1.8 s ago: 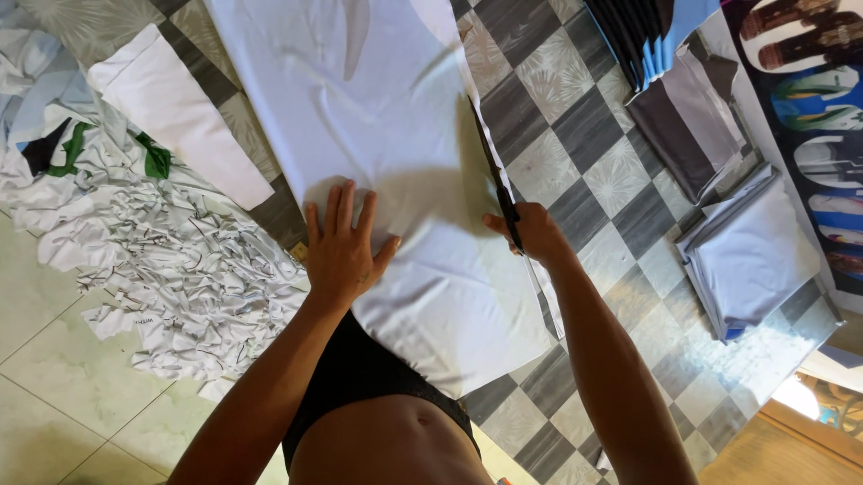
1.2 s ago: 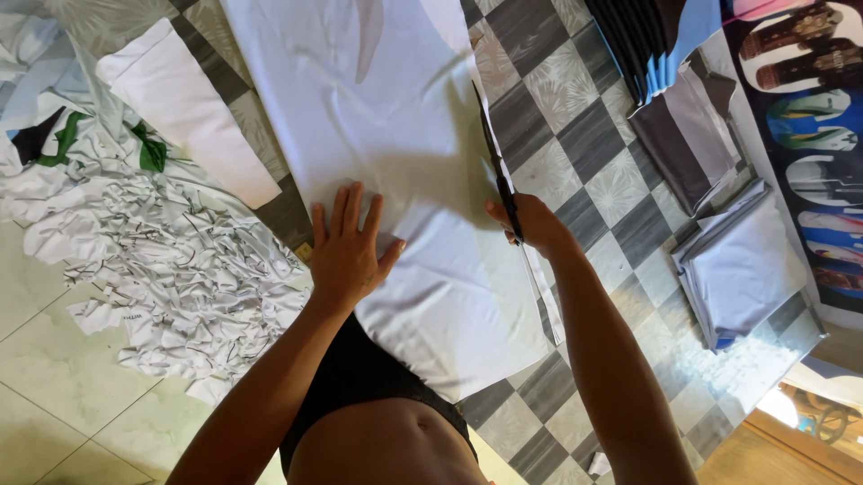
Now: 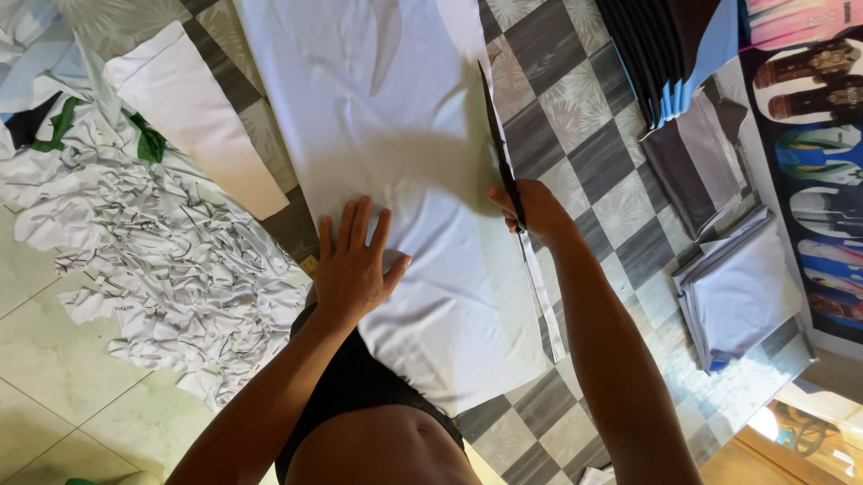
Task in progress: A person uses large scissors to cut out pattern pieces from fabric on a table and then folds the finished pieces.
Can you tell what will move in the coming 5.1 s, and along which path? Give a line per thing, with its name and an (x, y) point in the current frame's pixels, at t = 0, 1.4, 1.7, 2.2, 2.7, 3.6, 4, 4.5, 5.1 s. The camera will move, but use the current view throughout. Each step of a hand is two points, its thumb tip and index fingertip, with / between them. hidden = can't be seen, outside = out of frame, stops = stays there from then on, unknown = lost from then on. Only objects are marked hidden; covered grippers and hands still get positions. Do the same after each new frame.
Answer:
large black-handled scissors: (504, 162) (524, 128) (527, 133) (527, 131) (526, 129) (519, 120) (515, 117) (509, 114) (486, 100)
white shirt panel with swoosh: (398, 189) (388, 122) (388, 119) (386, 119) (389, 125) stops
left hand: (408, 255)/(387, 211) (347, 172)/(313, 129) (346, 163)/(311, 128) (346, 162)/(311, 127) (346, 164)/(311, 127) (347, 164)/(311, 126) (347, 164)/(312, 127) (345, 161)/(309, 127) (339, 168)/(306, 121)
right hand: (484, 188)/(504, 206) (531, 171)/(545, 170) (541, 176)/(543, 169) (539, 176)/(543, 167) (538, 174)/(548, 166) (529, 167)/(538, 163) (526, 167)/(533, 160) (516, 163)/(538, 155) (475, 139)/(504, 160)

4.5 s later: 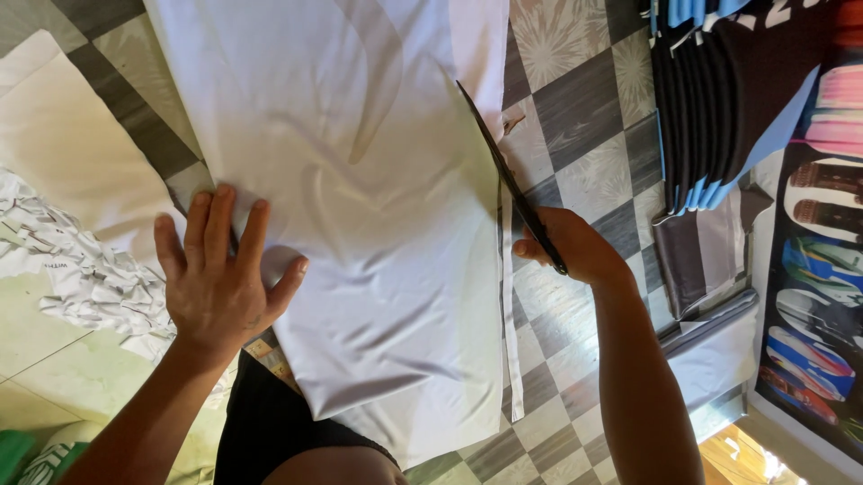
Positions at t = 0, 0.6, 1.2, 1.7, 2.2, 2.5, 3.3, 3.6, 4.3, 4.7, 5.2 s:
large black-handled scissors: (515, 189) (491, 190) (478, 194) (467, 181) (458, 151) (453, 137) (445, 93) (441, 76) (437, 34) (526, 199) (613, 448)
white shirt panel with swoosh: (364, 216) (361, 219) (355, 227) (354, 231) (357, 230) (355, 228) (352, 217) (354, 217) (355, 228) (378, 263) (402, 272)
long thin white fabric strip: (511, 330) (511, 330) (511, 330) (511, 330) (511, 330) (511, 330) (511, 330) (511, 330) (511, 330) (491, 172) (602, 302)
left hand: (304, 258)/(260, 205) (296, 258)/(255, 205) (293, 263)/(249, 211) (293, 265)/(249, 210) (293, 265)/(250, 209) (291, 265)/(247, 209) (294, 263)/(250, 207) (294, 264)/(250, 206) (295, 264)/(250, 208) (357, 343)/(361, 303) (470, 463)/(500, 432)
right hand: (513, 249)/(539, 248) (470, 236)/(500, 254) (453, 223)/(487, 249) (437, 210)/(471, 241) (425, 177)/(457, 214) (420, 169)/(453, 206) (408, 125)/(436, 169) (402, 104)/(430, 151) (399, 44)/(423, 106) (478, 202)/(511, 241) (582, 433)/(573, 465)

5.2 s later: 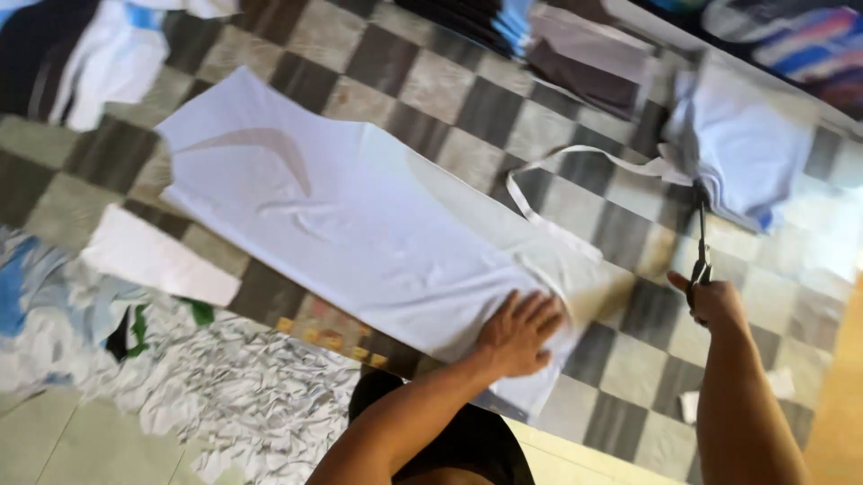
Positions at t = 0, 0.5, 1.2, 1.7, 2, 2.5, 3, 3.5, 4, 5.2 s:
large black-handled scissors: (701, 259) (723, 322) (722, 327) (713, 312) (712, 322) stops
white shirt panel with swoosh: (371, 229) (395, 236) (351, 215) (348, 214) (347, 213) (343, 210) (347, 212) (349, 213) (382, 226) (377, 216)
left hand: (553, 355)/(563, 313) (581, 329)/(582, 325) (407, 313)/(405, 291) (362, 289)/(353, 297) (348, 255)/(347, 255) (320, 272)/(322, 267) (304, 271)/(301, 261) (416, 318)/(408, 299) (457, 364)/(457, 357) (289, 221)/(275, 204)
right hand: (666, 273)/(691, 311) (685, 336)/(705, 351) (686, 340)/(700, 358) (685, 320)/(698, 325) (433, 219)/(427, 210) (420, 177)/(421, 175) (416, 147)/(421, 145) (490, 202)/(504, 191) (531, 227)/(540, 209) (405, 160)/(417, 164)

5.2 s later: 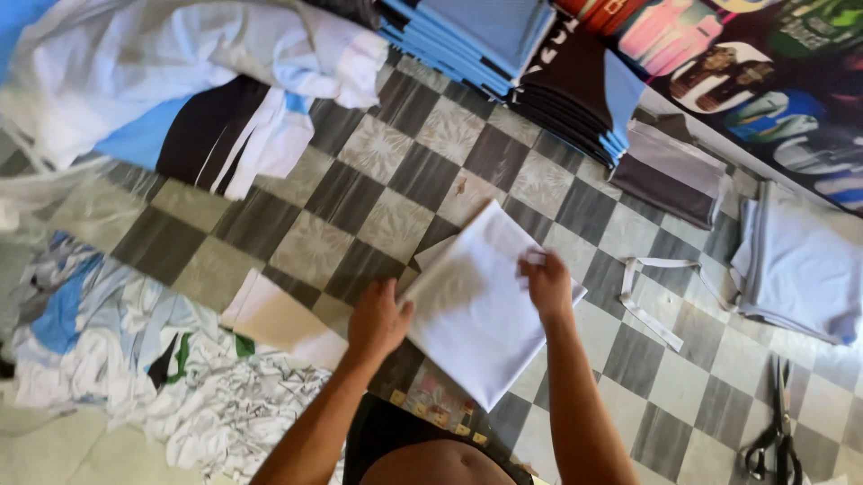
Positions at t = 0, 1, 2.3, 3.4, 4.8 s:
white shirt panel with swoosh: (483, 303) (488, 314) outside (787, 273) (787, 273)
left hand: (411, 305)/(394, 285) (446, 343)/(437, 336) outside (589, 381)/(588, 367) unknown
right hand: (520, 258)/(524, 259) (505, 408)/(509, 401) outside (777, 462)/(770, 461) outside

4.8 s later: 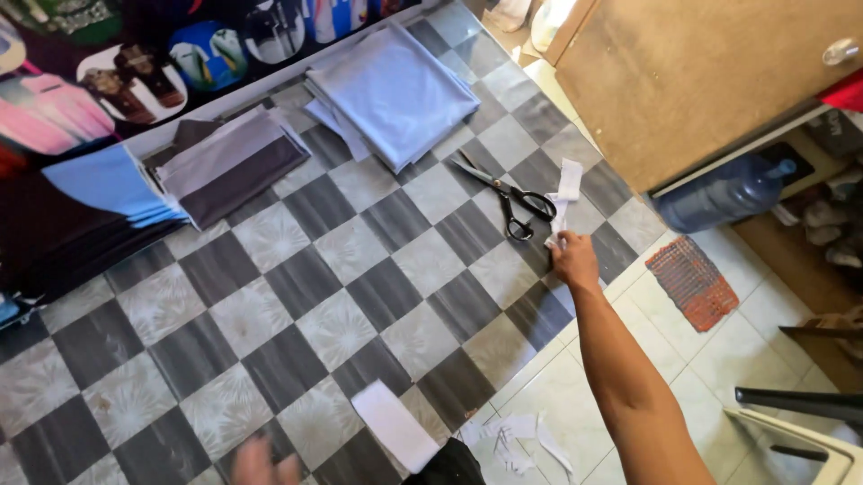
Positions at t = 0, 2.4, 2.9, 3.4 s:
right hand: (548, 243)/(557, 235) outside outside unknown

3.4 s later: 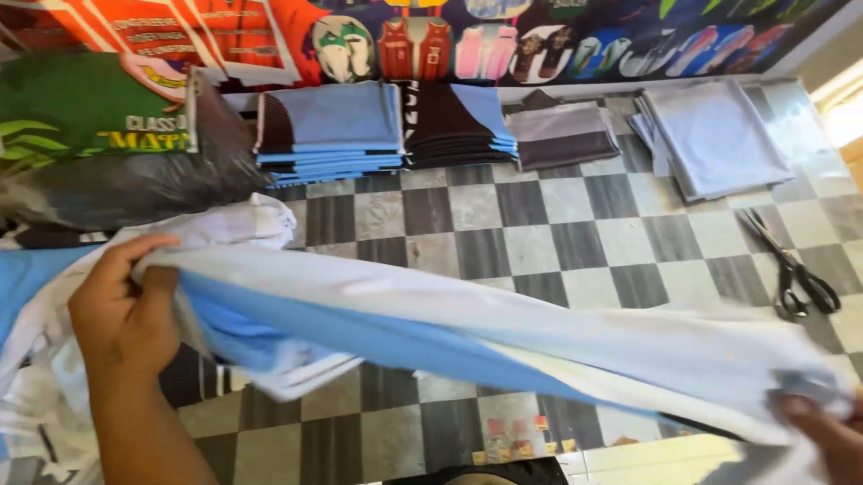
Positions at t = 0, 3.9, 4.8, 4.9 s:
white, blue and black printed fabric panel: (472, 330) (525, 404) (523, 381) (520, 380)

